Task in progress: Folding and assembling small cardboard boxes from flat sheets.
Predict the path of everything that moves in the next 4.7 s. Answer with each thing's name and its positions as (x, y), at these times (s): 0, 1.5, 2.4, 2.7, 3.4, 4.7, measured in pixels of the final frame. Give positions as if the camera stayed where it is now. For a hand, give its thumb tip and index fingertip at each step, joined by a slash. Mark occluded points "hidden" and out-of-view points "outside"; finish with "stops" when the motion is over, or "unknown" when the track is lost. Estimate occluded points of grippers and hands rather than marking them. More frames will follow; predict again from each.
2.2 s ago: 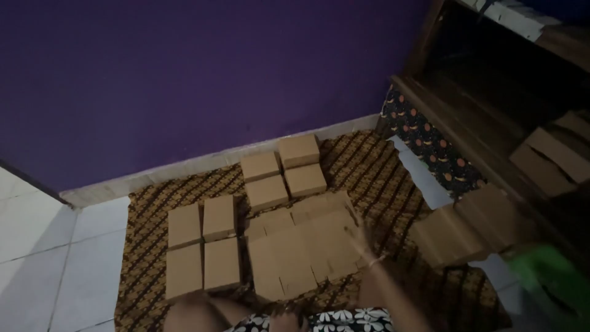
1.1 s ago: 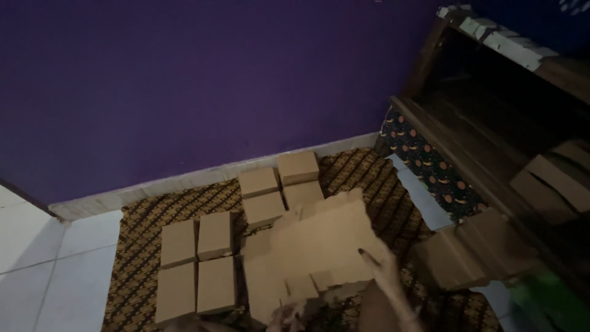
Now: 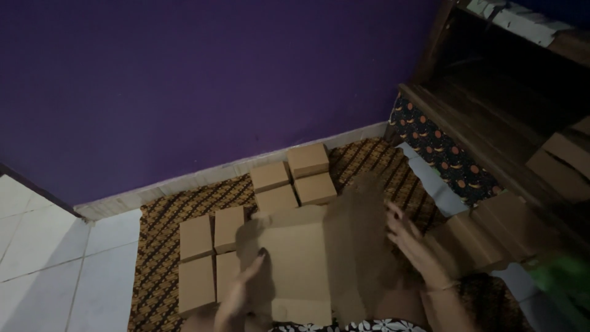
brown die-cut cardboard box blank: (318, 258) (328, 238) stops
left hand: (259, 258)/(272, 258) (308, 224)/(313, 234) (334, 245)/(333, 232) (336, 246)/(336, 231) (336, 244)/(334, 228) (336, 249)/(334, 227)
right hand: (395, 216)/(382, 202) (357, 226)/(354, 217) (354, 239)/(354, 227) (352, 241)/(355, 230) (350, 240)/(352, 230) (348, 244)/(350, 237)

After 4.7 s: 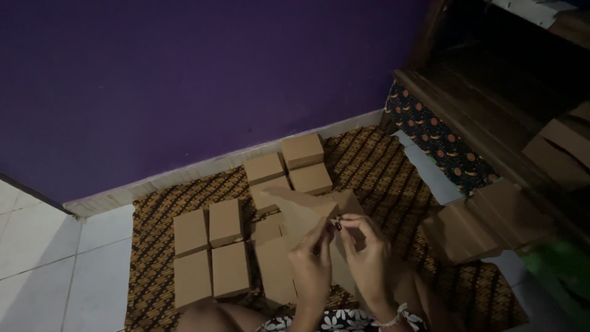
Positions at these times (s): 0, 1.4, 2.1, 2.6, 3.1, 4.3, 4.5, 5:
brown die-cut cardboard box blank: (318, 227) (325, 230) (320, 224) (321, 236) (322, 243) (318, 249) (318, 242) (313, 192)
left hand: (329, 240)/(326, 217) (353, 273)/(361, 269) (345, 242)/(339, 227) (332, 259)/(334, 262) (349, 276)/(351, 275) (348, 262)/(349, 271) (348, 257)/(348, 262) (344, 224)/(349, 229)
right hand: (341, 234)/(343, 227) (373, 211)/(364, 196) (336, 263)/(361, 225) (350, 267)/(343, 242) (356, 257)/(359, 262) (358, 248)/(373, 256) (361, 244)/(364, 248) (356, 218)/(359, 220)

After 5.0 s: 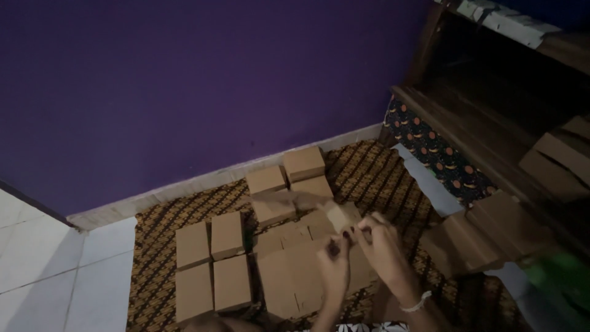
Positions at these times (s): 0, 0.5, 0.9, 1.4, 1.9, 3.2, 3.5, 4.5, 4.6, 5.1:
brown die-cut cardboard box blank: (315, 207) (313, 194) (307, 206) (306, 241) (308, 250) (314, 238) (319, 239) (314, 265) stops
left hand: (345, 238)/(350, 243) (343, 236)/(348, 236) (339, 235)/(347, 248) (345, 255)/(347, 248) (349, 260)/(350, 251) (341, 258)/(342, 252) (352, 272)/(344, 261) (332, 280)/(331, 287) (329, 278)/(330, 281) (324, 281)/(325, 279)
right hand: (357, 232)/(360, 234) (357, 230)/(358, 227) (355, 232)/(356, 235) (355, 243)/(357, 247) (361, 251)/(355, 249) (353, 290)/(344, 278) (366, 277)/(370, 249) (357, 280)/(366, 243) (356, 281)/(361, 244) (353, 287)/(356, 246)

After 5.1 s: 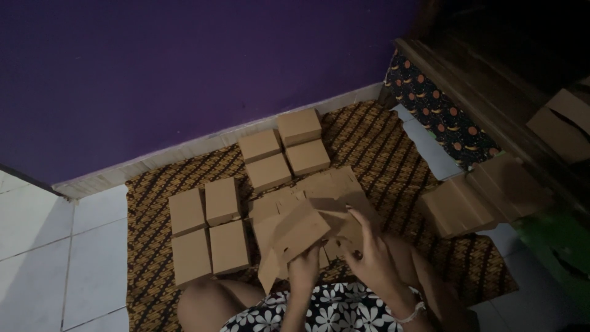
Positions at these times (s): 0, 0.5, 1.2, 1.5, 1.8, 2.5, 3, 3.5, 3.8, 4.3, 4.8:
brown die-cut cardboard box blank: (309, 231) (313, 237) (322, 229) (322, 230) (325, 235) (325, 232) stops
left hand: (318, 242)/(319, 240) (322, 241)/(322, 241) (335, 249)/(339, 247) (332, 243)/(338, 244) (331, 242)/(333, 241) (330, 243)/(335, 240) (330, 242)/(335, 234) (331, 241)/(337, 235) (331, 242)/(335, 239) (331, 241)/(332, 233) (331, 240)/(331, 231)
right hand: (347, 249)/(352, 209) (347, 236)/(339, 224) (353, 223)/(351, 212) (352, 229)/(348, 221) (347, 239)/(348, 235) (346, 235)/(348, 232) (345, 234)/(344, 230) (342, 234)/(343, 230) (349, 241)/(346, 234) (346, 233)/(347, 228) (345, 232)/(347, 228)

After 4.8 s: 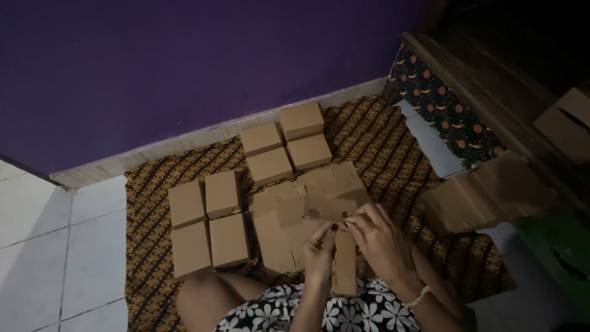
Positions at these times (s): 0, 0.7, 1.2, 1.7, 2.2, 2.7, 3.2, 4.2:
brown die-cut cardboard box blank: (326, 222) (324, 225) (324, 225) (325, 223) (325, 223) (317, 223) (323, 237) (299, 230)
left hand: (333, 233)/(334, 224) (331, 235)/(337, 235) (334, 242)/(338, 230) (334, 235)/(337, 230) (333, 234)/(336, 234) (320, 227)/(320, 226) (303, 226)/(310, 225) unknown
right hand: (349, 226)/(351, 222) (347, 231)/(347, 228) (346, 228)/(349, 227) (347, 228)/(348, 226) (347, 230)/(344, 225) (350, 247)/(333, 223) (383, 245)/(375, 210) (371, 218)/(375, 213)

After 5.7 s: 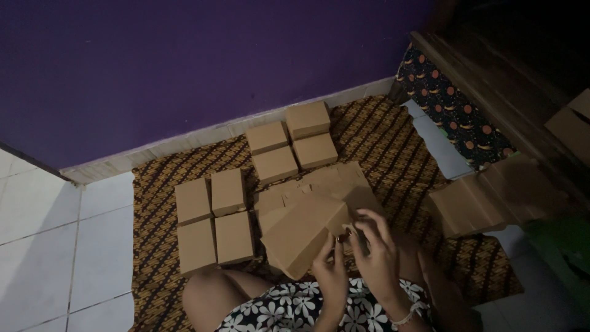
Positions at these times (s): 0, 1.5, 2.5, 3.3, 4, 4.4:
brown die-cut cardboard box blank: (312, 232) (302, 234) (297, 232) (305, 240) (312, 244) (314, 245)
left hand: (340, 245)/(332, 234) (333, 244)/(323, 228) (327, 243)/(319, 230) (339, 243)/(327, 227) (337, 248)/(327, 231) (366, 259)/(343, 236)
right hand: (351, 234)/(354, 226) (341, 242)/(344, 235) (336, 242)/(338, 237) (341, 245)/(338, 231) (334, 241)/(334, 222) (344, 232)/(343, 213)

